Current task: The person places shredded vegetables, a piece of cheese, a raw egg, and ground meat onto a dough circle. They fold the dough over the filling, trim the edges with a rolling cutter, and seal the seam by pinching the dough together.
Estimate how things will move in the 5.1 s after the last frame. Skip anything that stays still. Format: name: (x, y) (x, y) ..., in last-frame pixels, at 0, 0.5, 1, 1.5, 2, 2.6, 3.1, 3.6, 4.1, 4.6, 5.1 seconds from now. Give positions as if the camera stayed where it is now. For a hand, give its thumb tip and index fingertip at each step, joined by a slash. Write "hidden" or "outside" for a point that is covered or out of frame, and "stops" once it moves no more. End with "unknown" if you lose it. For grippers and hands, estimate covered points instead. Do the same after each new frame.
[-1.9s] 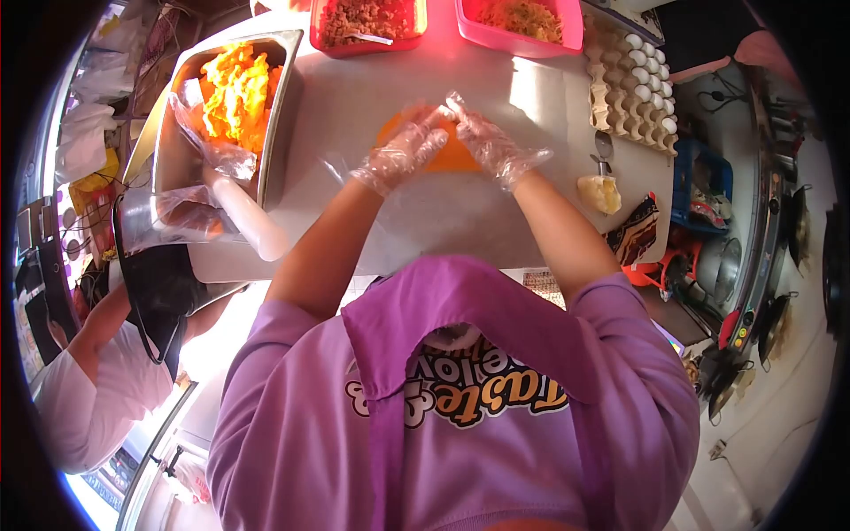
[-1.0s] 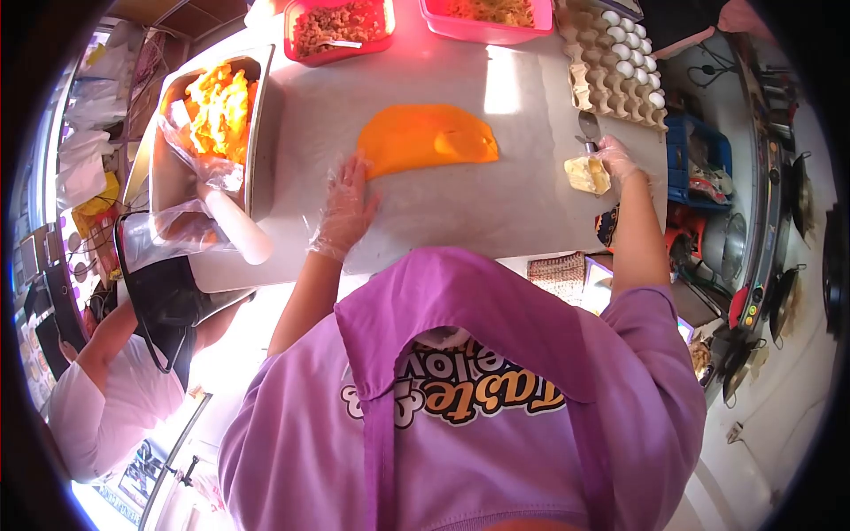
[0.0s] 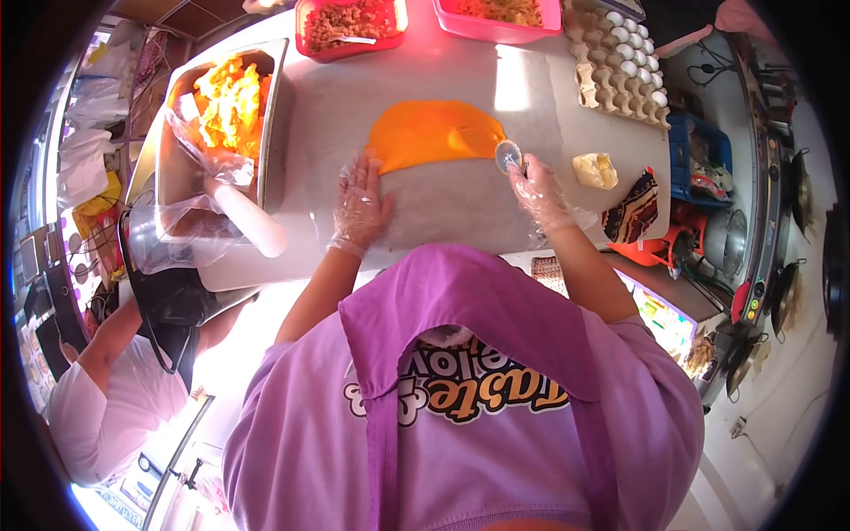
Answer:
metal rolling cutter: (513, 163) (496, 147) (475, 115) (435, 101) (401, 105) (380, 98) (461, 105) (538, 121) stops
orange dough strip: hidden hidden hidden hidden hidden hidden hidden hidden (427, 100) (318, 93) (232, 92)
left hand: (390, 193)/(374, 161) (390, 193)/(373, 159) (388, 193)/(371, 161) (387, 194)/(372, 163) (389, 195)/(372, 163) (379, 195)/(356, 159) (371, 195)/(350, 157) (369, 180)/(371, 164) (347, 126)/(352, 123) (236, 121)/(237, 102) (294, 140)/(269, 94)
right hand: (511, 167)/(517, 168) (499, 155)/(508, 154) (485, 121)/(489, 117) (453, 96)/(458, 95) (419, 105)/(412, 103) (393, 129)/(392, 134) (458, 124)/(446, 106) (505, 161)/(499, 135) (484, 81)/(475, 89) (401, 156)/(380, 141) (483, 161)/(485, 137)

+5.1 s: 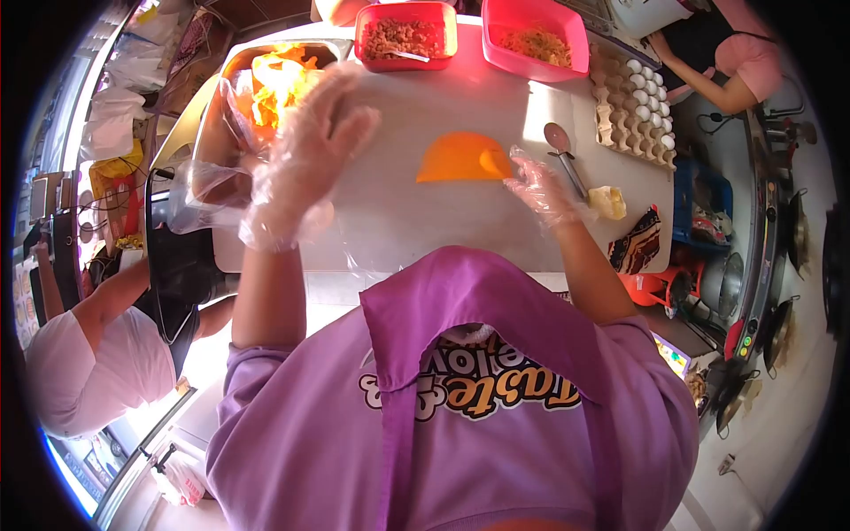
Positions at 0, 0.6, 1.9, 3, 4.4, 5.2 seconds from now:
left hand: (371, 121)/(353, 77) (419, 183)/(422, 173) (429, 155)/(415, 154) (436, 138)/(419, 135) (458, 125)/(436, 115) (421, 132)/(435, 123)
right hand: (510, 182)/(513, 161) (512, 182)/(511, 175) (506, 157)/(519, 146) (498, 146)/(502, 119) (484, 128)/(483, 113) (504, 124)/(489, 109)

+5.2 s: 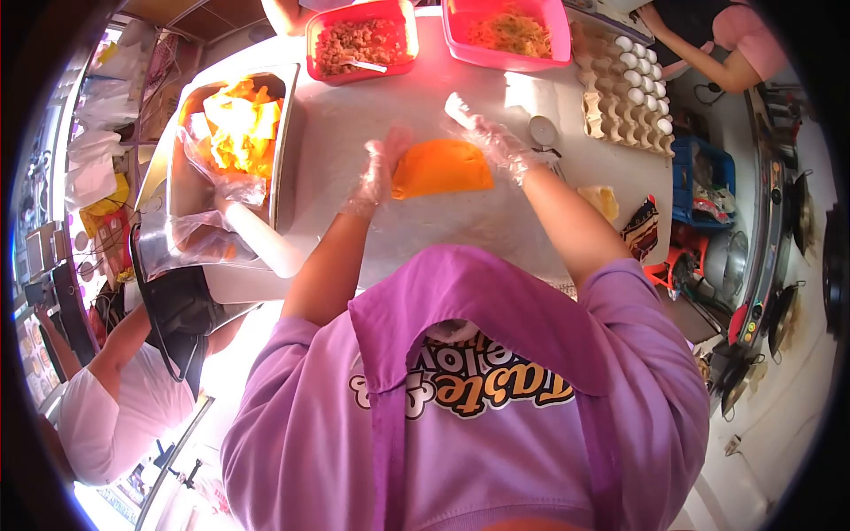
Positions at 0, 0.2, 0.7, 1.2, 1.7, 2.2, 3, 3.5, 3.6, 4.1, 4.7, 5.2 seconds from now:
orange dough strip: (244, 114) (244, 114) (244, 114) (244, 114) (244, 114) (244, 114) (223, 116) (203, 155) (217, 172) (287, 193) (332, 199) (335, 205)
left hand: (389, 149)/(405, 132) (389, 175)/(394, 143) (417, 191)/(412, 157) (411, 188)/(406, 155) (400, 241)/(391, 205) (372, 291)/(356, 265) (339, 313)/(327, 290) (224, 294)/(227, 254) (215, 266)/(228, 230) (269, 227)/(274, 198) (332, 235)/(324, 195) (330, 238)/(322, 203)
right hand: (479, 126)/(462, 111) (505, 143)/(488, 124) (481, 180)/(489, 144) (478, 150)/(473, 124) (420, 136)/(406, 123) (253, 121)/(252, 92) (208, 108)/(212, 105) (171, 164)/(171, 153) (189, 183)/(185, 166) (291, 211)/(278, 185) (350, 238)/(333, 216) (357, 232)/(338, 209)

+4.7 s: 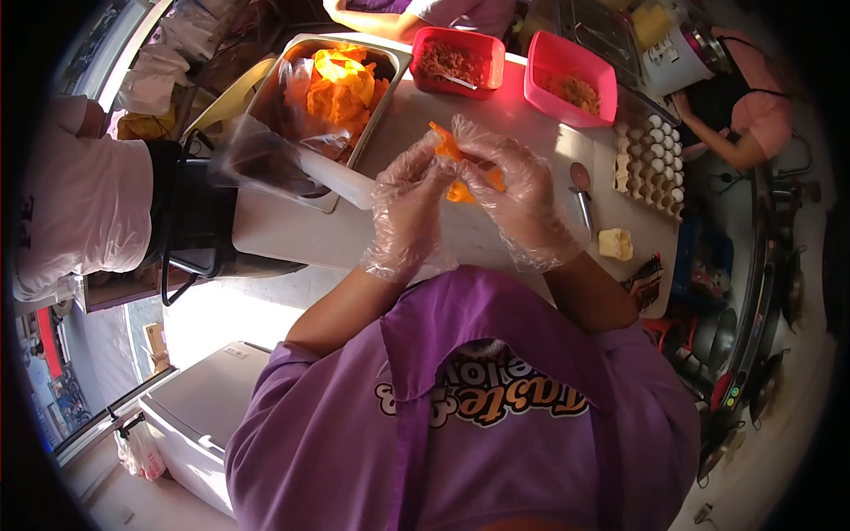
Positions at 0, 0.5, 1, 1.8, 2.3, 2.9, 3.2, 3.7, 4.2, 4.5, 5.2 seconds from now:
orange dough strip: (446, 143) (447, 149) (468, 138) (337, 62) (341, 65) (363, 82) (363, 84) (355, 79) (352, 66) stops
left hand: (448, 162)/(445, 136) (445, 164)/(441, 140) (413, 158)/(422, 142) (304, 189)/(296, 168) (305, 180)/(298, 160) (335, 96)/(338, 94) (354, 98)/(345, 75) (346, 76)/(347, 70) (349, 77)/(339, 53) (346, 72)/(340, 57) (344, 53)/(341, 52)
right hand: (463, 168)/(463, 142) (471, 166)/(460, 144) (482, 149)/(477, 121) (346, 56)/(343, 52) (363, 75)/(370, 65) (360, 70)/(362, 76) (365, 69)/(363, 72) (359, 67)/(358, 59) (349, 47)/(351, 50) (350, 48)/(350, 48) (342, 53)/(344, 47)

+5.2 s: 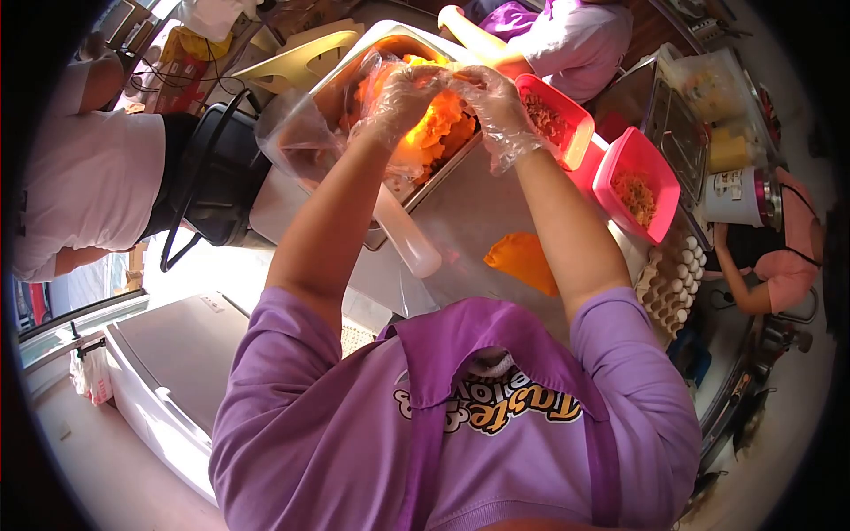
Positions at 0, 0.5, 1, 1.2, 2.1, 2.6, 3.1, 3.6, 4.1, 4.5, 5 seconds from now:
small orange dough piece: hidden hidden hidden hidden hidden hidden hidden (464, 135) (515, 231) (527, 282) (543, 301)
left hand: (450, 80)/(446, 74) (446, 79)/(448, 78) (426, 76)/(427, 72) (424, 74)/(427, 69) (438, 80)/(428, 68) (414, 74)/(409, 64) (386, 79)/(397, 70) (464, 158)/(448, 115) (497, 232)/(517, 169) (511, 278)/(554, 232) (511, 312)/(564, 265)
right hand: (451, 82)/(453, 73) (448, 80)/(450, 76) (446, 82)/(448, 77) (443, 82)/(447, 70) (434, 91)/(438, 79) (442, 88)/(443, 81) (458, 91)/(463, 73) (483, 157)/(476, 140) (518, 246)/(514, 224) (523, 295)/(524, 266) (537, 305)/(534, 281)

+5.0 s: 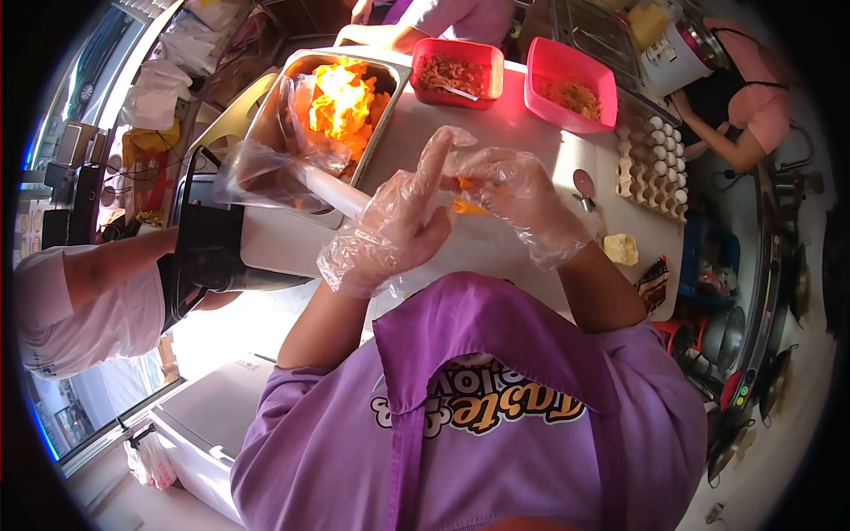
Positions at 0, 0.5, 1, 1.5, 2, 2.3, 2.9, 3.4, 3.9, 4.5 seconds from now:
small orange dough piece: (464, 183) (485, 181) (479, 185) (479, 179) (481, 187) (482, 193) (481, 196) (472, 196) (473, 204) (471, 197)
left hand: (442, 208)/(444, 130) (479, 193)/(459, 151) (469, 194)/(454, 161) (461, 189)/(446, 160) (474, 200)/(462, 160) (473, 201)/(466, 165) (478, 201)/(475, 174) (460, 192)/(463, 168) (465, 203)/(468, 174) (461, 194)/(464, 171)
right hand: (467, 194)/(452, 174) (494, 189)/(487, 171) (492, 210)/(482, 179) (495, 197)/(486, 155) (487, 195)/(485, 179) (496, 194)/(486, 187) (486, 206)/(477, 204) (491, 187)/(481, 191) (478, 203)/(473, 202) (487, 188)/(477, 194)

